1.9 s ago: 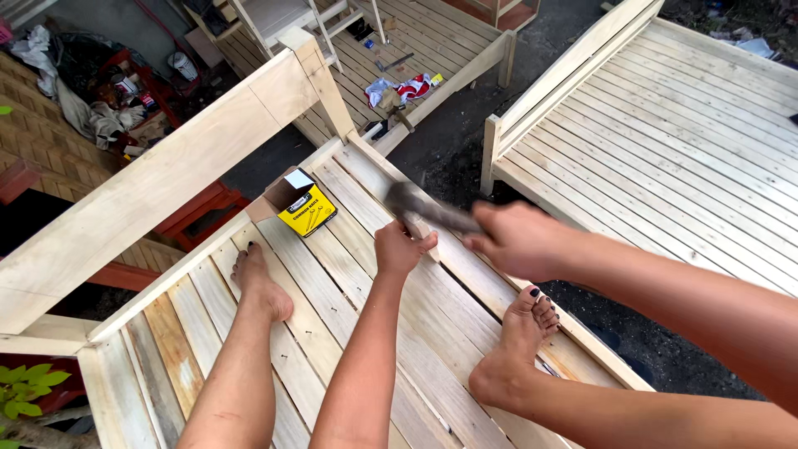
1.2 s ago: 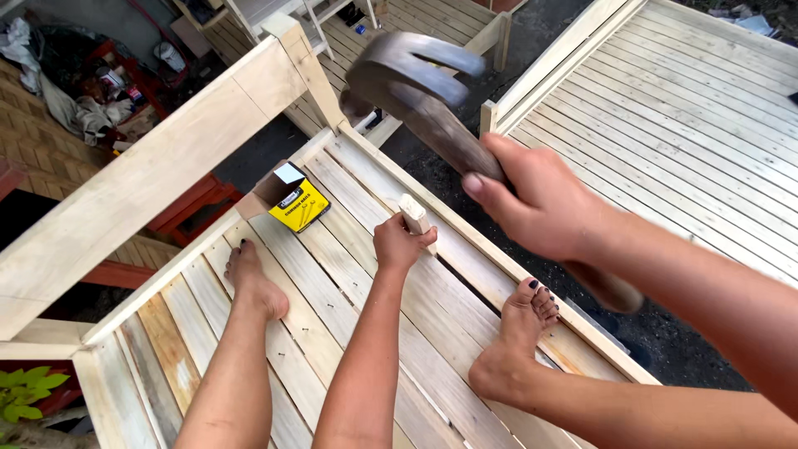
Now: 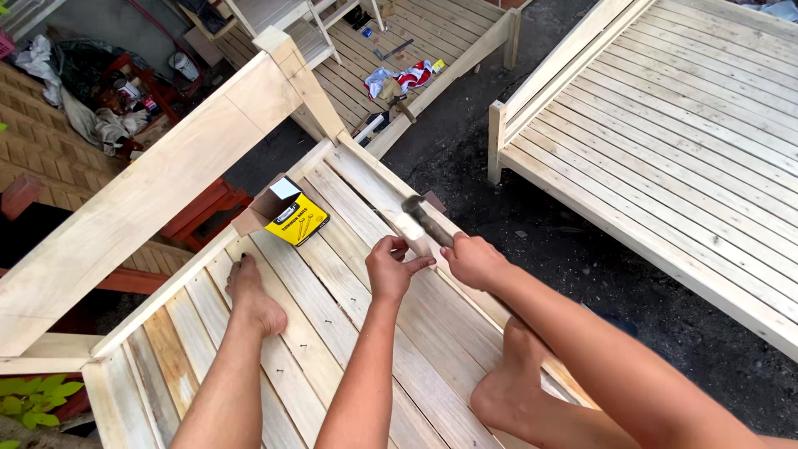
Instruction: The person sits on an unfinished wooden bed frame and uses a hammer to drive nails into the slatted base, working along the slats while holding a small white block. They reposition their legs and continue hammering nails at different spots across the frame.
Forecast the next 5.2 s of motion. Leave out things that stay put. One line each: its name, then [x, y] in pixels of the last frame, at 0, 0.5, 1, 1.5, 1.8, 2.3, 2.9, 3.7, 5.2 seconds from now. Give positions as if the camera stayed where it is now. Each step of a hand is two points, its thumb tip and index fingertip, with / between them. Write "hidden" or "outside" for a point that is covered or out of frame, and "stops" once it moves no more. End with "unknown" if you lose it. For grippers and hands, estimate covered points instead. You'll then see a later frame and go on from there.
claw hammer with dark handle: [441, 236] [445, 229] [478, 229] [484, 242] [456, 238] [450, 232] [459, 216] [467, 258] [478, 278]
pale wooden wedge block: [415, 239] [417, 236] [413, 230] [413, 230] [413, 230] [413, 230] [413, 230] [413, 230] [403, 220]
left hand: [431, 258]/[407, 246] [424, 261]/[404, 239] [236, 251]/[236, 251] [239, 250]/[237, 249] [233, 251]/[242, 246] [222, 248]/[255, 239] [316, 237]/[300, 235] [419, 271]/[385, 237] [419, 213]/[408, 204]
right hand: [437, 239]/[454, 236] [435, 230]/[453, 236] [457, 230]/[467, 229] [470, 248]/[481, 251] [448, 246]/[461, 240] [444, 235]/[459, 234] [454, 235]/[468, 229] [460, 270]/[476, 271] [472, 286]/[485, 290]

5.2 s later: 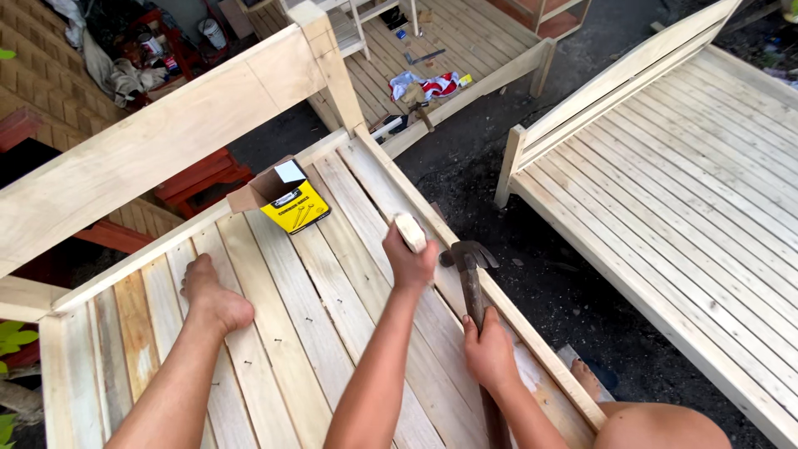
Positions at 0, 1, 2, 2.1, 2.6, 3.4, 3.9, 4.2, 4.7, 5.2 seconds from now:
claw hammer with dark handle: [475, 309] [455, 281] [460, 283] [461, 284] [463, 286] [461, 274] [459, 266] [457, 266] [388, 376] [397, 378]
pale wooden wedge block: [413, 239] [397, 202] [398, 205] [391, 213] [401, 212] [307, 257] [349, 287] [351, 281] [373, 277] [378, 272]
left hand: [427, 233]/[418, 222] [420, 212]/[398, 207] [420, 227]/[394, 201] [425, 229]/[398, 197] [427, 228]/[399, 197] [248, 230]/[234, 212] [193, 250]/[208, 251] [189, 253]/[199, 253] [176, 250]/[174, 262] [171, 253]/[169, 264]
right hand: [467, 317]/[479, 323] [445, 285]/[460, 292] [451, 289]/[464, 295] [451, 288]/[464, 293] [453, 292]/[465, 298] [448, 273]/[460, 282] [449, 269]/[460, 274] [445, 267]/[456, 277] [393, 404]/[407, 369] [400, 410]/[419, 389]

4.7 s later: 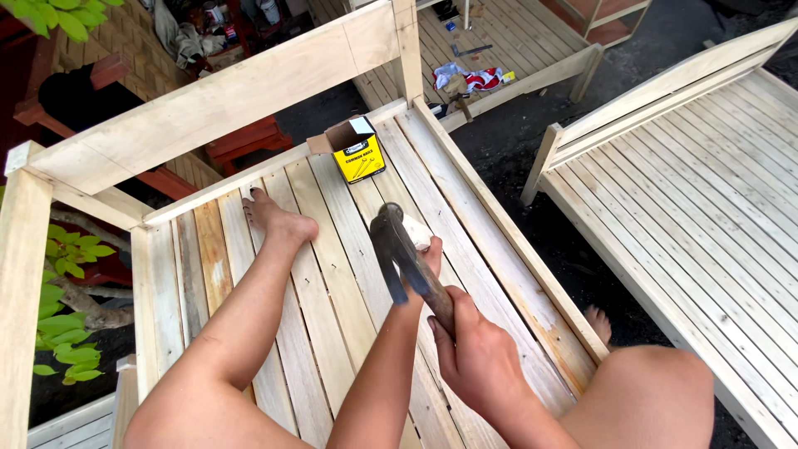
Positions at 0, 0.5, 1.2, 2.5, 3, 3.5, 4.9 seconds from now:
claw hammer with dark handle: [436, 299] [443, 304] [475, 299] [494, 282] [505, 286] [509, 212] [479, 214]
pale wooden wedge block: [418, 234] [425, 228] hidden [415, 234] [420, 233] [426, 236] [437, 236]
left hand: [254, 188]/[247, 201] [251, 190]/[244, 202] [440, 239]/[436, 243] [436, 242]/[429, 245] [439, 240]/[413, 223] [444, 242]/[435, 244] [452, 238]/[433, 224]
right hand: [439, 321]/[452, 296] [443, 327]/[459, 315] [468, 312]/[480, 298] [484, 293]/[493, 291] [493, 286]/[501, 298] [495, 223]/[501, 231] [468, 225]/[484, 226]

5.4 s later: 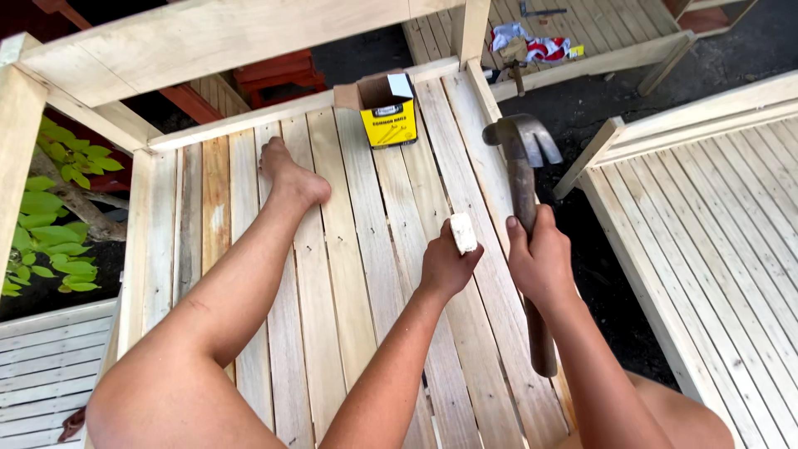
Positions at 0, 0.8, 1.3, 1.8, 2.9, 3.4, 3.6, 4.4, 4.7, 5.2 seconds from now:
claw hammer with dark handle: [525, 215] [511, 212] [506, 258] [518, 272] [514, 271] [511, 269] [515, 271] [486, 259] [480, 251] [489, 236]
pale wooden wedge block: [464, 234] [465, 237] [460, 226] [474, 267] [376, 218] [379, 182] [388, 207] [413, 200] [432, 201] [426, 205]
left hand: [477, 245]/[457, 223] [479, 243]/[458, 222] [475, 239]/[444, 210] [479, 259]/[472, 240] [388, 222]/[376, 203] [392, 174]/[384, 163] [395, 191]/[388, 182] [429, 200]/[426, 186] [443, 198]/[433, 178] [437, 208]/[430, 191]
right hand: [513, 225]/[527, 230] [499, 218]/[509, 233] [498, 249]/[498, 266] [506, 272]/[510, 288] [501, 267]/[508, 284] [499, 269]/[512, 283] [501, 272]/[512, 287] [471, 280]/[495, 285] [470, 277]/[501, 281] [481, 257]/[512, 259]

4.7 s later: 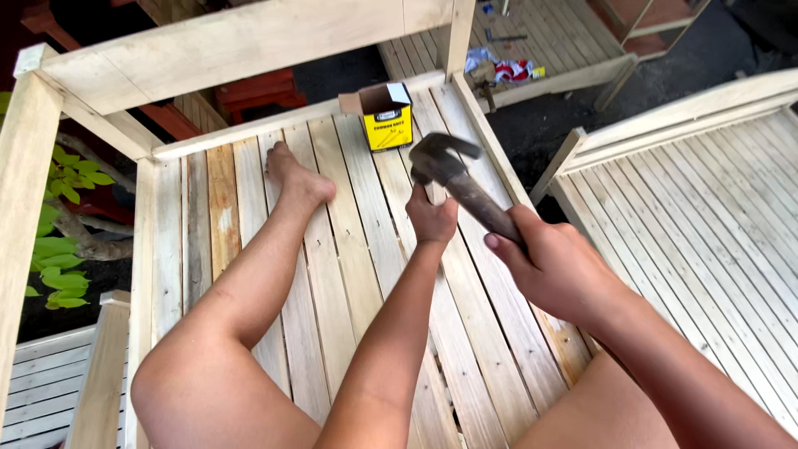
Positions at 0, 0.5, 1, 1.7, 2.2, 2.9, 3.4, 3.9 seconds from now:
claw hammer with dark handle: [494, 220] [502, 204] [524, 233] [490, 288] [494, 216] [468, 236] [480, 220] [472, 261]
pale wooden wedge block: [435, 196] [429, 200] [415, 219] [405, 224] [411, 227] [414, 211] [420, 218] [427, 211]
left hand: [446, 191]/[436, 174] [441, 201]/[434, 186] [433, 223]/[422, 208] [427, 236]/[408, 208] [427, 231]/[410, 209] [434, 225]/[414, 209] [437, 227]/[419, 210] [385, 175]/[395, 180]
right hand: [489, 240]/[512, 245] [498, 220]/[521, 224] [511, 234]/[514, 251] [480, 297]/[491, 294] [484, 243]/[493, 245] [459, 233]/[473, 240] [468, 229]/[479, 242] [466, 264]/[480, 271]

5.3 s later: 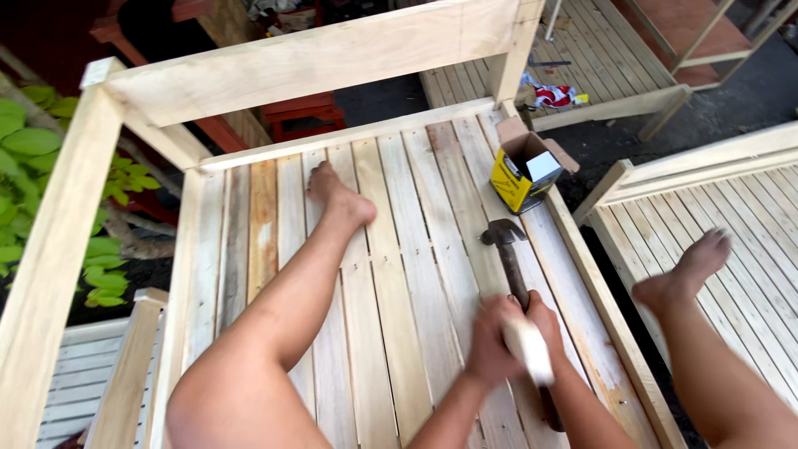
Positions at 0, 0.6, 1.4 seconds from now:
claw hammer with dark handle: [519, 289] [511, 236] [508, 288]
pale wooden wedge block: [526, 345] [513, 303] [440, 236]
left hand: [417, 201]/[414, 185] [429, 198]/[404, 183] [467, 250]/[457, 230]
right hand: [509, 297]/[524, 305] [602, 166]/[611, 184] [499, 293]/[513, 301]

